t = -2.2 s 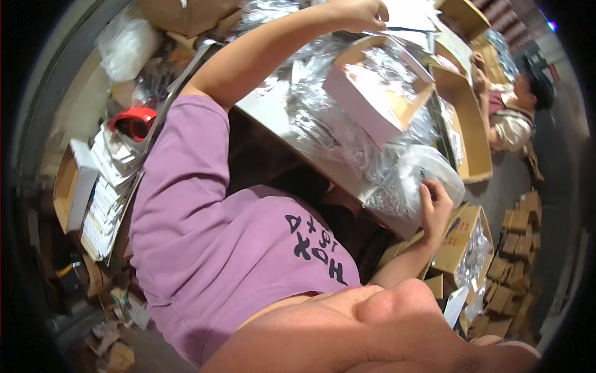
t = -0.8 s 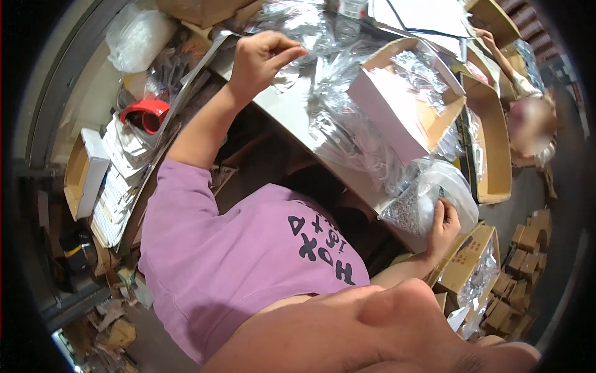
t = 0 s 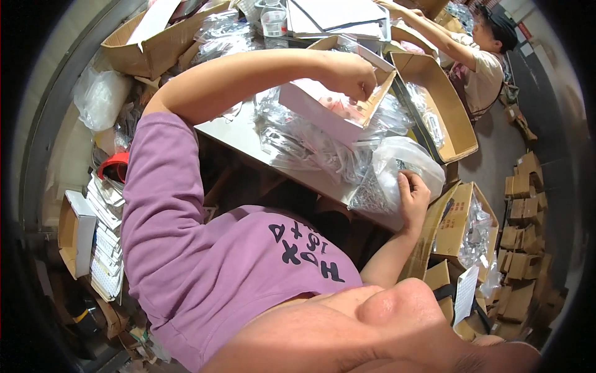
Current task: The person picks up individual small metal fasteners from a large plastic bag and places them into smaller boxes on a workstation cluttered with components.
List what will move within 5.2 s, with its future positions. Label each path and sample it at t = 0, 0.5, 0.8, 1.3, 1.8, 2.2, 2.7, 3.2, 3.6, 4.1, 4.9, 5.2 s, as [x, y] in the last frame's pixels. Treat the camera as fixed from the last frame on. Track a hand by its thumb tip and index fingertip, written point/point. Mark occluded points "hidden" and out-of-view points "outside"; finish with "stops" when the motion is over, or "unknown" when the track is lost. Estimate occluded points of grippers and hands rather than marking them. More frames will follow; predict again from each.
small clear zip bag: hidden [390, 104] [403, 193] [404, 174] [402, 179] [402, 178] stops
left hand: [359, 99]/[361, 98] [388, 99]/[396, 95] [402, 199]/[399, 190] [405, 183]/[402, 175] [403, 191]/[399, 175] [404, 192]/[398, 174] [404, 192]/[402, 173] [408, 190]/[403, 170] [409, 192]/[398, 171] [403, 193]/[399, 172] [402, 192]/[395, 177] [401, 192]/[396, 177]
right hand: [401, 175]/[402, 173] [402, 173]/[396, 157] [398, 170]/[393, 166] [405, 172]/[407, 167] [415, 181]/[415, 174] [411, 180]/[409, 173] [409, 177]/[409, 166] [402, 182]/[403, 175] [402, 182]/[404, 176] [412, 175]/[412, 167] [401, 184]/[402, 177] [414, 176]/[416, 168]

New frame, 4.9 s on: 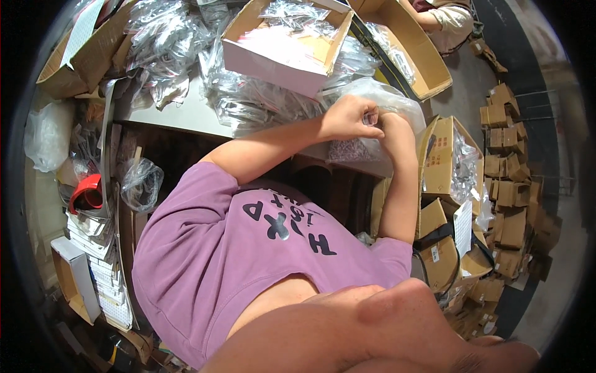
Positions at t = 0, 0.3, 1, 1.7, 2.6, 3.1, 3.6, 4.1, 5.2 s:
small clear zip bag: [371, 118] [372, 118] [382, 115] [383, 129] hidden hidden hidden hidden hidden
left hand: [379, 136]/[369, 121] [378, 136]/[369, 121] [383, 123]/[381, 114] [387, 123]/[381, 120] [313, 37]/[314, 29] [309, 47]/[309, 41] [382, 123]/[380, 113] [389, 122]/[390, 115] [385, 134]/[380, 118]
right hand: [376, 127]/[375, 120] [389, 118]/[389, 109] [379, 123]/[382, 114] [386, 127]/[387, 127] [383, 119]/[382, 107] [380, 120]/[370, 106] [377, 121]/[375, 113] [402, 119]/[400, 113] [393, 121]/[390, 111]

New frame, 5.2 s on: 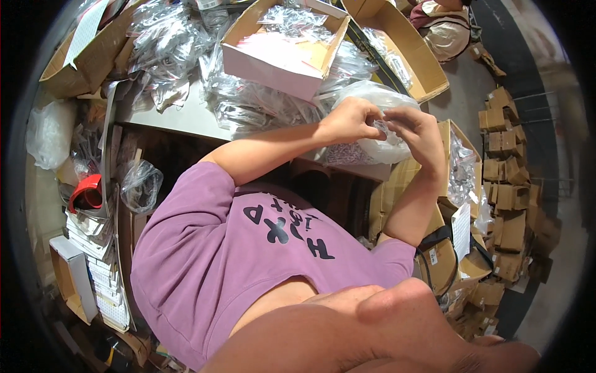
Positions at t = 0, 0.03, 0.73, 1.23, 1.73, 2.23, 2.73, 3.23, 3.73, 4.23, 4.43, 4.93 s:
left hand: [382, 138]/[377, 122] [381, 138]/[377, 122] [382, 138]/[379, 123] [380, 137]/[378, 123] [379, 137]/[376, 123] [378, 136]/[376, 124] [380, 129]/[382, 116] [386, 125]/[382, 120] outside [309, 65]/[305, 58] [309, 57]/[308, 48] [325, 35]/[327, 31]
right hand: [390, 124]/[387, 114] [390, 125]/[386, 114] [393, 123]/[389, 111] [388, 116]/[386, 109] [380, 125]/[378, 117] [387, 131]/[386, 123] [394, 126]/[398, 119] [390, 129]/[394, 124] [375, 121]/[372, 109] [375, 121]/[368, 113] [373, 121]/[366, 117] [369, 123]/[364, 117]

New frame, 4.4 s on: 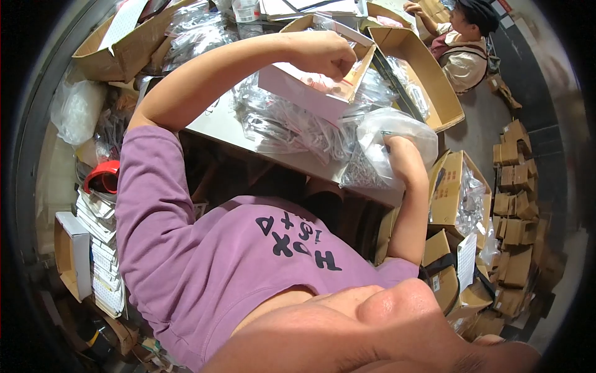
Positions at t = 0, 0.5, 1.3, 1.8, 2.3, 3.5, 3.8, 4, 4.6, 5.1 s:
small clear zip bag: hidden [353, 63] [402, 151] [394, 151] [392, 154] [387, 154] [388, 154] [390, 155] [389, 151] [395, 153]
left hand: [336, 81]/[336, 72] [353, 62]/[355, 58] [398, 160]/[398, 151] [393, 164]/[388, 152] [391, 166]/[393, 153] [388, 169]/[387, 155] [390, 169]/[387, 153] [390, 168]/[388, 153] [391, 166]/[391, 156] [400, 147]/[397, 147]
right hand: [390, 148]/[384, 143] [386, 149]/[382, 143] [419, 156]/[423, 149] [405, 156]/[405, 149] [398, 154]/[398, 142] [407, 159]/[407, 153] [403, 159]/[402, 152] [403, 160]/[401, 151] [396, 162]/[395, 150] [401, 156]/[401, 154]

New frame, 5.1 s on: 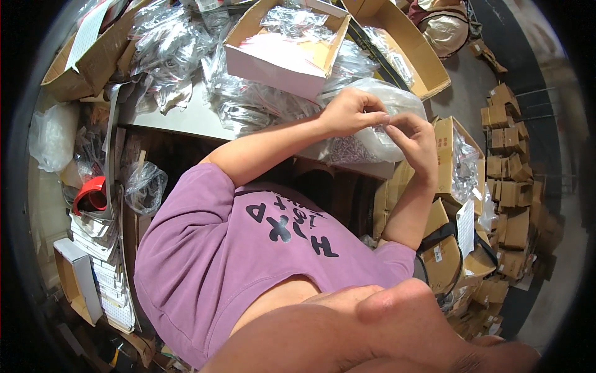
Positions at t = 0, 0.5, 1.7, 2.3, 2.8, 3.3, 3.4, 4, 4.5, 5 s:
small clear zip bag: [382, 125] [384, 122] outside hidden hidden hidden hidden hidden hidden hidden
small clear zip bag: hidden hidden hidden hidden [372, 73] [388, 124] [383, 120] [371, 118] stops
left hand: [386, 118]/[383, 118] [390, 114]/[381, 113] outside [310, 53]/[305, 44] [373, 70]/[364, 61] [384, 129]/[386, 121] [385, 127]/[381, 122] [376, 131]/[370, 125] [376, 135]/[374, 125] [377, 137]/[373, 126]
right hand: [388, 127]/[388, 125] [388, 120]/[387, 118] [382, 120]/[382, 115] [374, 125]/[367, 110] [375, 122]/[367, 117] [392, 121]/[390, 111] [391, 122]/[389, 113] [380, 125]/[384, 124] [384, 123]/[385, 122] [393, 124]/[394, 118]

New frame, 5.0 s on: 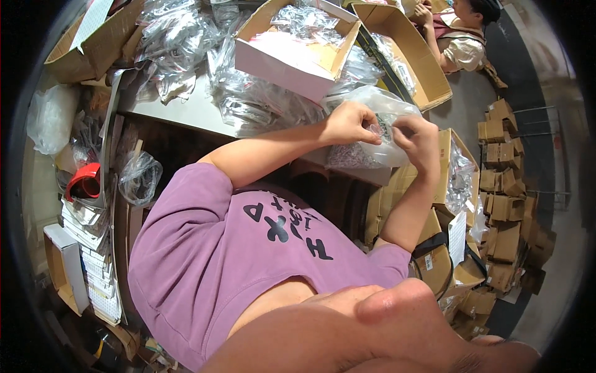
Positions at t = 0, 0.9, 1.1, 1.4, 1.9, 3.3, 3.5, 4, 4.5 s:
small clear zip bag: [372, 128] [374, 131] [371, 132] [371, 131] [372, 131] [376, 131] [383, 132] [386, 143] hidden
left hand: [376, 143]/[373, 132] [374, 145]/[376, 134] [373, 146]/[376, 134] [374, 146]/[376, 132] [373, 145]/[375, 132] [373, 145]/[378, 129] [381, 134]/[383, 124] [383, 137]/[381, 134] outside
right hand: [394, 132]/[395, 126] [383, 132]/[380, 126] [381, 134]/[379, 130] [382, 134]/[382, 127] [386, 128]/[384, 121] [389, 133]/[392, 130] [390, 133]/[394, 130] [387, 145]/[391, 144] [381, 130]/[379, 119]

